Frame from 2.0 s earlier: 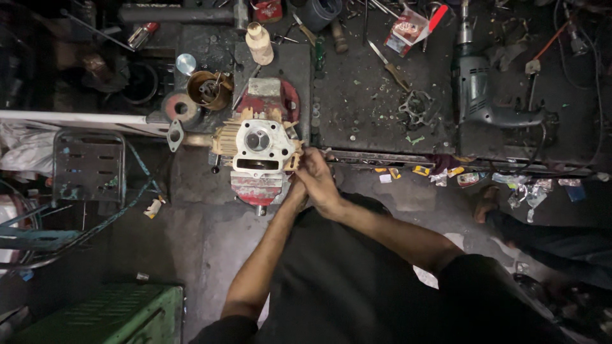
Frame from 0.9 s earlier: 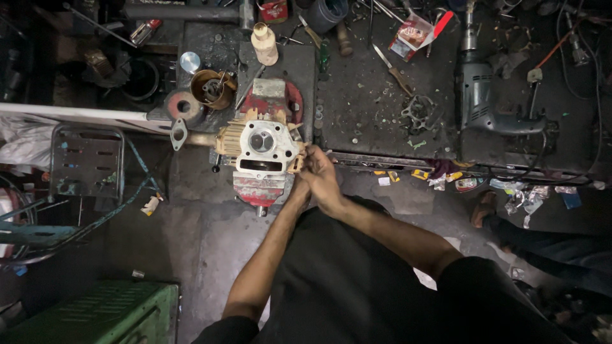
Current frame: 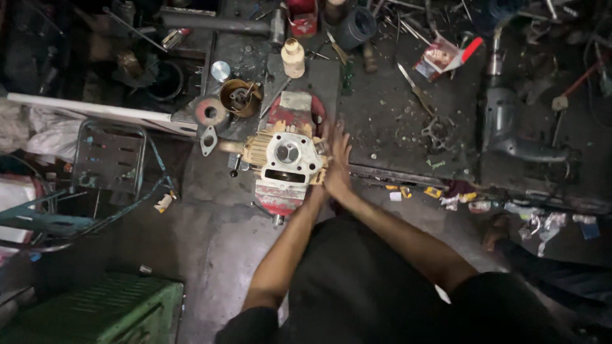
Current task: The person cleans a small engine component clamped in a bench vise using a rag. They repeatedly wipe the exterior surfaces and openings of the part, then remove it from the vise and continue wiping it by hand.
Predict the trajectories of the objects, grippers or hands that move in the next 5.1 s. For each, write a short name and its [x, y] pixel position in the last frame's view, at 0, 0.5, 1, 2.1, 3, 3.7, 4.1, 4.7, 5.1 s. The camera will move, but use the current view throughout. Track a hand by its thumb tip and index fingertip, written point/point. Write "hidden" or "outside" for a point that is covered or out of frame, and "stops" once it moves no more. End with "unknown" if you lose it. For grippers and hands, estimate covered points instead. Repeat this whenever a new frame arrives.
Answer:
left hand: [316, 155]/[329, 144] [324, 165]/[336, 159] [323, 170]/[335, 162] [320, 163]/[332, 153] [318, 164]/[329, 153] [321, 162]/[334, 152] [322, 162]/[333, 150] [328, 168]/[338, 163] [322, 168]/[334, 159]
right hand: [324, 149]/[328, 126] [326, 140]/[344, 118] [332, 134]/[352, 115] [320, 137]/[339, 112] [325, 133]/[347, 110] [316, 146]/[334, 117] [320, 145]/[339, 117] [327, 137]/[347, 113] [320, 141]/[344, 115]

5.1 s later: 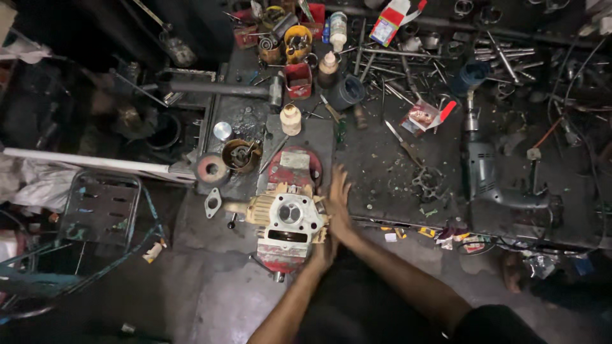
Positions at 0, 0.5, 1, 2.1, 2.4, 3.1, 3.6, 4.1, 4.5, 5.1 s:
right hand: [322, 195]/[343, 170] [326, 186]/[340, 165] [325, 187]/[340, 166] [314, 197]/[328, 171] [314, 200]/[329, 173] [321, 178]/[342, 158] [318, 200]/[337, 172] [319, 200]/[332, 174] [317, 198]/[335, 170] [323, 195]/[338, 172]

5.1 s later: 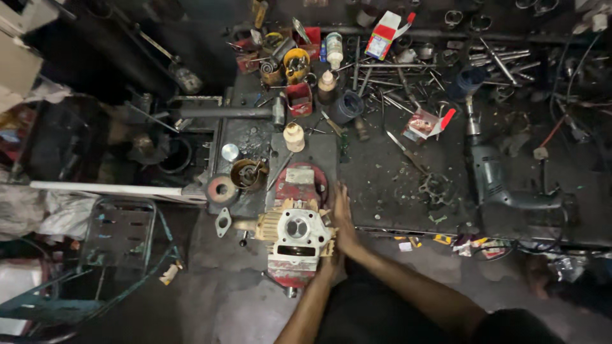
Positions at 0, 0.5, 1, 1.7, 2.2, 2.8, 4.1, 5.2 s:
small metal engine valve: [293, 227] [292, 224] [288, 221] [287, 227] [288, 224] [283, 219] [290, 218] [287, 229]
left hand: [333, 228]/[343, 223] [331, 230]/[340, 224] [323, 226]/[334, 220] [325, 224]/[337, 217] [331, 231]/[332, 218] [323, 229]/[330, 220] [327, 226]/[331, 213] [321, 281]/[335, 274]
right hand: [326, 208]/[340, 184] [336, 197]/[348, 178] [331, 196]/[343, 177] [324, 211]/[332, 187] [324, 202]/[345, 178] [317, 204]/[334, 178] [329, 200]/[339, 176] [325, 249]/[319, 237]

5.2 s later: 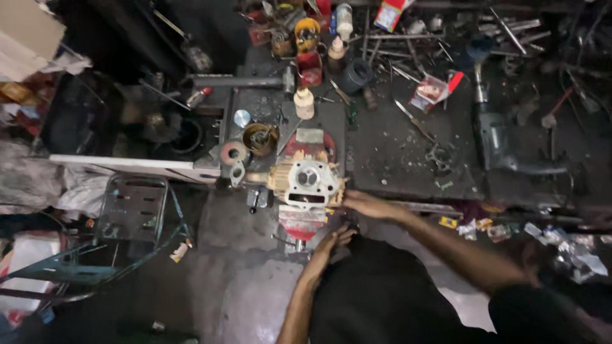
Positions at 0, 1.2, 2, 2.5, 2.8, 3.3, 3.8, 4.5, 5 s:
small metal engine valve: [302, 178] [302, 178] [302, 178] [308, 171] hidden hidden hidden [341, 294] [422, 310]
left hand: [333, 232]/[346, 228] [321, 240]/[330, 238] [330, 253]/[326, 244] [311, 184]/[309, 169] [320, 181]/[320, 162] [284, 175]/[287, 157] [241, 271]/[240, 254] [336, 303]/[338, 279] [430, 324]/[428, 301]
right hand: [337, 200]/[330, 190] [363, 219]/[362, 216] [350, 163]/[341, 160] [359, 171]/[337, 167] [356, 170]/[338, 169] [361, 178]/[340, 170] [358, 199]/[352, 189] [369, 299]/[376, 298] [461, 316]/[465, 317]

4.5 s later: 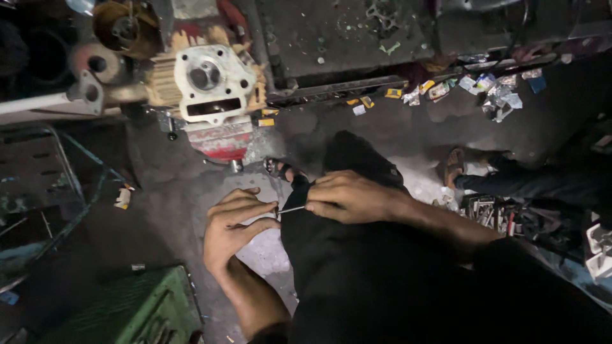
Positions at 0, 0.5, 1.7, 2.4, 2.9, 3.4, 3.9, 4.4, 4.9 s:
small metal engine valve: [288, 210] [363, 199] [407, 250] [386, 218] [346, 218] [341, 234] [368, 211] [377, 209] [387, 206]
grey cloth rag: hidden hidden hidden [567, 73] [399, 178] [481, 107] [388, 184] [382, 252] [404, 244]
left hand: [278, 226]/[273, 201] [381, 214]/[376, 193] [410, 253]/[402, 241] [407, 229]/[400, 215] [382, 251]/[371, 240] [374, 268]/[362, 259] [395, 258]/[382, 247] [406, 273]/[398, 264] [409, 283]/[398, 271]
right hand: [312, 212]/[320, 207] [411, 197]/[415, 196] [423, 21]/[428, 13] outside [390, 176]/[380, 178] [487, 92]/[457, 100] [404, 164]/[385, 167] [399, 258]/[383, 247] [416, 256]/[399, 238]

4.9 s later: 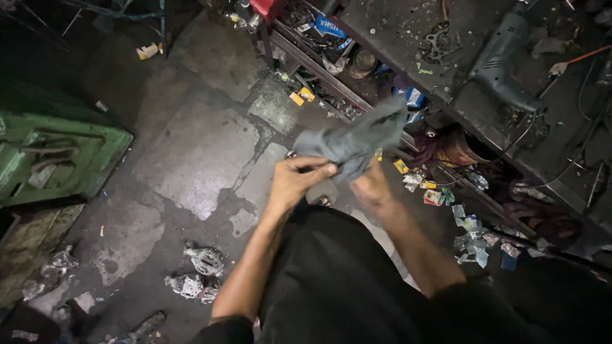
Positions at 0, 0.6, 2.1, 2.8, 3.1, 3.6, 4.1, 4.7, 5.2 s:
small metal engine valve: [357, 152] [370, 147] [331, 66] outside outside outside outside outside outside
grey cloth rag: [352, 143] [341, 166] outside outside outside outside outside outside outside
left hand: [331, 170]/[329, 162] [358, 153]/[359, 130] [316, 59]/[326, 43] outside outside outside outside outside outside
right hand: [352, 161]/[352, 136] [362, 155]/[344, 152] outside outside outside outside outside outside outside

